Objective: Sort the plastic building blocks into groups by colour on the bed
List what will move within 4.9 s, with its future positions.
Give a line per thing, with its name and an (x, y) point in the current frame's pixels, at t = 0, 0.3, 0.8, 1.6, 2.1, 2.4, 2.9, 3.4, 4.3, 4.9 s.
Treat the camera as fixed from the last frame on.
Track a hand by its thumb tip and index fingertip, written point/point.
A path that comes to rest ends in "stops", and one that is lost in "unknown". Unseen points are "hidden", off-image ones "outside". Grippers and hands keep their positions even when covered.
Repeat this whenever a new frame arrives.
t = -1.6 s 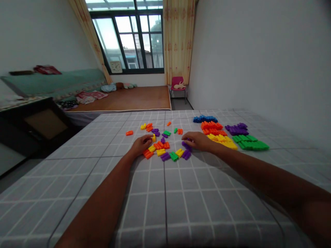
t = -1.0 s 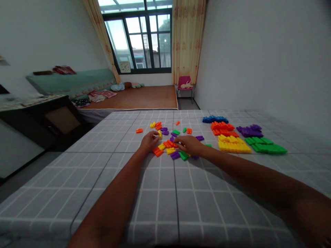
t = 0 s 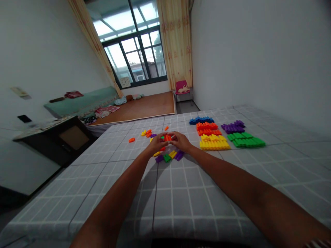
orange block: (168, 138) (175, 124) (223, 126) hidden hidden hidden hidden hidden hidden hidden
orange block: (163, 149) (163, 149) (163, 149) (163, 149) (163, 149) (163, 149) (163, 149) (163, 149) (173, 142) (177, 142)
left hand: (171, 142)/(169, 136) (176, 128)/(174, 123) (212, 124)/(214, 124) (186, 115)/(190, 113) (190, 138)/(194, 137) (183, 139)/(187, 139) (160, 142)/(164, 140) (157, 150)/(160, 147) (169, 147)/(169, 144) (176, 137)/(174, 133)
right hand: (168, 142)/(166, 135) (170, 143)/(171, 140) unknown

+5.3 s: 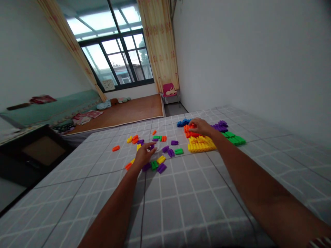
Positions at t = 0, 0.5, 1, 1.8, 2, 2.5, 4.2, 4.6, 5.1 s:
orange block: (128, 166) (128, 168) (128, 171) (162, 146) (162, 145) (161, 146) hidden hidden hidden
orange block: (164, 138) (164, 138) (164, 138) (164, 138) hidden hidden hidden (161, 146) (160, 146)
orange block: (135, 137) (135, 137) (135, 137) (135, 137) (135, 137) (135, 137) (135, 137) (138, 138) (152, 146)
yellow block: (135, 161) (135, 162) (135, 162) (140, 140) (145, 155) stops
left hand: (157, 148)/(156, 143) (151, 148)/(152, 144) (135, 168)/(136, 161) (145, 141)/(143, 142) (150, 144)/(148, 143) (160, 147)/(161, 145) (131, 144)/(130, 143) (137, 141)/(137, 141) (151, 143)/(151, 147)
right hand: (190, 130)/(188, 128) (196, 129)/(196, 126) (165, 163)/(164, 164) (163, 149)/(164, 148) (163, 148)/(162, 143) (163, 150)/(159, 142) unknown

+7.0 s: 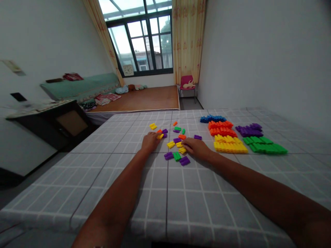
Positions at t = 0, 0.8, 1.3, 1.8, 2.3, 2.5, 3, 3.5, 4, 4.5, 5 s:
orange block: (182, 137) (191, 129) (196, 123) (221, 125) hidden hidden hidden hidden hidden hidden hidden
orange block: (159, 133) (158, 134) (158, 134) (157, 134) (162, 131) (178, 135) (178, 141) (179, 142) stops
left hand: (160, 139)/(161, 134) (158, 137)/(159, 133) (157, 136)/(156, 132) (156, 136)/(157, 133) (162, 135)/(163, 130) (175, 139)/(178, 134) (175, 145)/(180, 140) stops
right hand: (184, 147)/(181, 146) (182, 139)/(178, 140) (198, 128)/(192, 122) (222, 130)/(218, 125) (217, 125)/(213, 122) (207, 125)/(202, 123) unknown

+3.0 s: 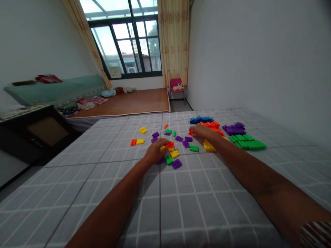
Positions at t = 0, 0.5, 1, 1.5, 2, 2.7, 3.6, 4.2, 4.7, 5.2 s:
orange block: (170, 145) (171, 145) (171, 146) (171, 146) (171, 147) (174, 145) (219, 128) hidden hidden hidden
left hand: (167, 149)/(171, 144) (167, 149)/(172, 144) (167, 150)/(172, 145) (167, 150)/(172, 145) (167, 151)/(172, 146) (172, 150)/(174, 143) (158, 139)/(158, 137) (151, 137)/(152, 136) (152, 143)/(152, 138) (136, 141)/(137, 136)

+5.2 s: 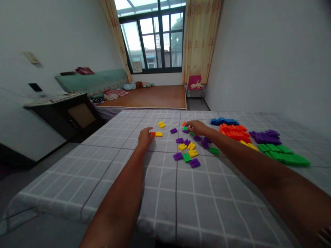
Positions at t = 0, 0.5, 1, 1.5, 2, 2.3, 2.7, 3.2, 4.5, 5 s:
orange block: (153, 134) (166, 132) (210, 128) (243, 129) hidden hidden hidden hidden hidden hidden
left hand: (154, 133)/(156, 129) (169, 135)/(168, 122) (186, 144)/(186, 131) (183, 142)/(184, 138) (173, 137)/(174, 135) (178, 144)/(183, 140) (177, 143)/(181, 140) (177, 143)/(180, 139) (176, 142)/(178, 136) (177, 145)/(178, 137)
right hand: (189, 129)/(184, 128) (174, 136)/(166, 132) (211, 133)/(210, 129) (239, 132)/(241, 130) (226, 132)/(226, 133) (198, 137)/(195, 136) (198, 140)/(193, 133) (270, 124)/(269, 124) (256, 121)/(257, 120) (257, 123)/(255, 124)

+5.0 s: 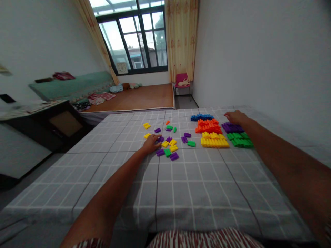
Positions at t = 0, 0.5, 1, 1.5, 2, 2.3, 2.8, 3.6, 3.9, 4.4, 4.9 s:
purple block: (187, 135) (187, 135) (186, 130) (239, 122) (238, 123) hidden hidden hidden hidden hidden hidden
purple block: (158, 130) (158, 130) (158, 130) (158, 130) (158, 130) (158, 130) (158, 130) (172, 125) (233, 115) (244, 130) hidden
left hand: (161, 143)/(162, 136) (163, 140)/(162, 136) (162, 141)/(161, 135) (162, 140)/(161, 135) (162, 141)/(161, 135) (163, 141)/(161, 134) (159, 141)/(161, 135) (155, 137)/(156, 136) stops
right hand: (226, 117)/(226, 118) (206, 120)/(203, 119) (187, 134)/(184, 131) (240, 119)/(243, 120) (238, 124)/(241, 127) (228, 116)/(230, 118) (177, 137)/(175, 137) (173, 127)/(170, 125) (234, 115)/(234, 114) (244, 129)/(245, 132) (231, 112)/(230, 112)

